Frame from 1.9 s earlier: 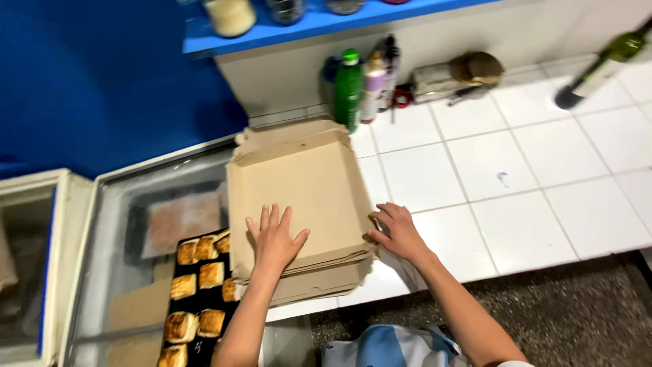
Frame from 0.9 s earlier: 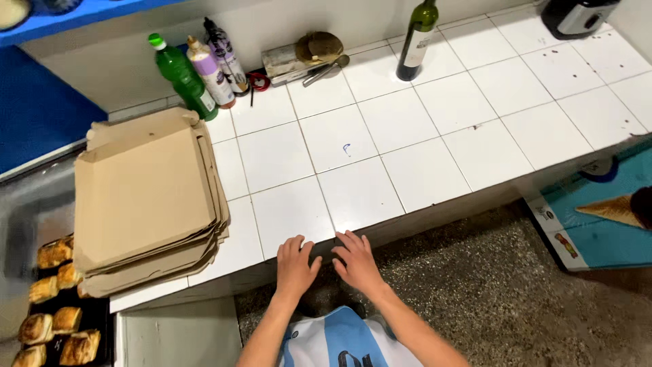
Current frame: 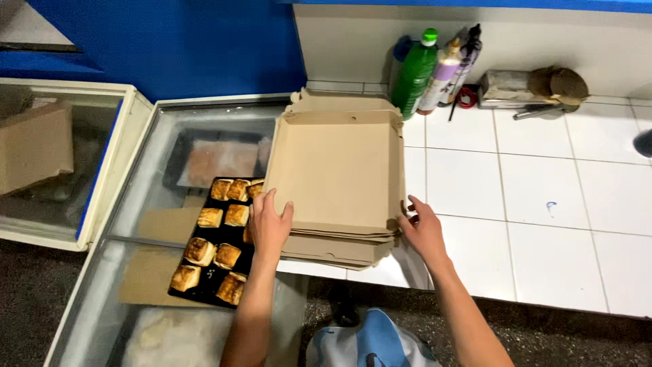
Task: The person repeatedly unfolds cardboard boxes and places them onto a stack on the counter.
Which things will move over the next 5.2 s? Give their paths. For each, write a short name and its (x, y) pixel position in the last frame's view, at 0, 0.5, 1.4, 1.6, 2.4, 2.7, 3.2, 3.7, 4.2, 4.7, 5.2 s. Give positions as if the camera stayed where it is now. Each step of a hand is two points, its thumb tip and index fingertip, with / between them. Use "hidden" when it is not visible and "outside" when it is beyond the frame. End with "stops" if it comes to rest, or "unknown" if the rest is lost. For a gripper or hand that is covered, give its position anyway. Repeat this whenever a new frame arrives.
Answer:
brown cardboard pizza box tray: (336, 173) (335, 172) (440, 195) (500, 221) (576, 227) (579, 224) (585, 229) (582, 237) (587, 237) (590, 239) (591, 233)
left hand: (291, 205)/(277, 192) (274, 196)/(268, 187) (346, 209)/(335, 202) (422, 241)/(415, 231) (621, 295)/(606, 294) (624, 289)/(608, 287) (641, 295)/(625, 299) (651, 300)/(645, 296) (645, 300)/(645, 297) (650, 306)/(644, 300) (595, 307)/(592, 300)
right hand: (401, 218)/(409, 197) (392, 207)/(400, 202) (507, 250)/(502, 241) (563, 273)/(556, 266) outside outside outside (650, 302)/(645, 286) outside outside outside

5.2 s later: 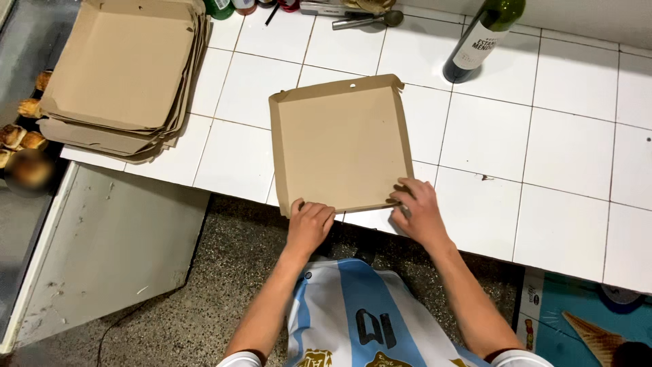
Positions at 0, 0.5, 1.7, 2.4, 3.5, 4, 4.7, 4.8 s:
brown cardboard pizza box tray: (342, 146) (356, 137) (357, 129) (358, 129) (373, 146) (380, 141) (374, 140) (373, 141)
left hand: (335, 215)/(336, 209) (308, 209)/(317, 197) (335, 196)/(333, 198) (338, 200)/(339, 199) (327, 211)/(337, 201) (342, 207)/(341, 203) (359, 214)/(358, 215) (360, 215)/(359, 214)
right hand: (396, 207)/(390, 197) (378, 203)/(375, 198) (349, 218)/(350, 220) (341, 208)/(341, 204) (378, 214)/(376, 208) (351, 227)/(357, 215) (365, 223)/(365, 221) (367, 224)/(369, 221)

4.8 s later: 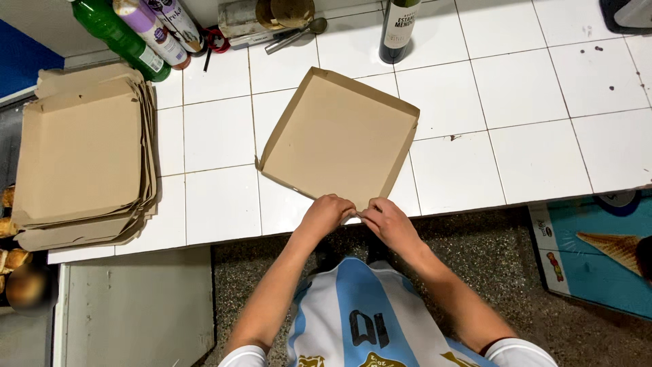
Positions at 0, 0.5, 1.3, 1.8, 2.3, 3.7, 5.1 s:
brown cardboard pizza box tray: (339, 141) (343, 141) (369, 135) (377, 134) (353, 138) (356, 137) (345, 135)
left hand: (353, 213)/(353, 213) (358, 210)/(359, 205) (370, 207)/(377, 197) (360, 209)/(361, 205) (366, 209)/(364, 213) (364, 208)/(365, 202) (289, 184)/(283, 174)
right hand: (362, 219)/(363, 215) (380, 212)/(377, 209) (399, 196)/(394, 189) (409, 192)/(405, 188) (385, 220)/(390, 218) (378, 217)/(371, 205) (388, 189)/(396, 179)

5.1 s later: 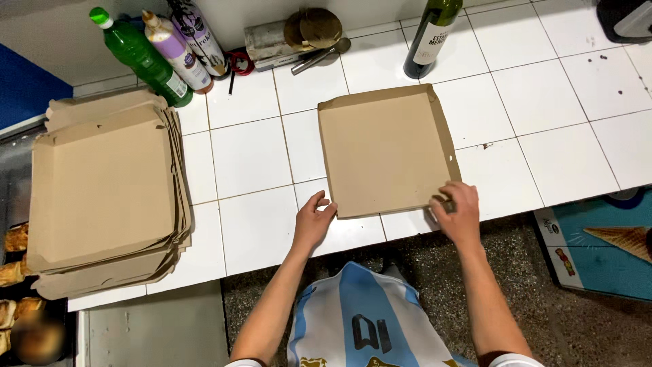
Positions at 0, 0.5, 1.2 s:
brown cardboard pizza box tray: (387, 152) (393, 155) (534, 136)
left hand: (335, 205)/(324, 195) (348, 211)/(337, 196) (478, 192)/(466, 176)
right hand: (433, 202)/(440, 191) (452, 204)/(464, 189) (605, 183)/(610, 176)

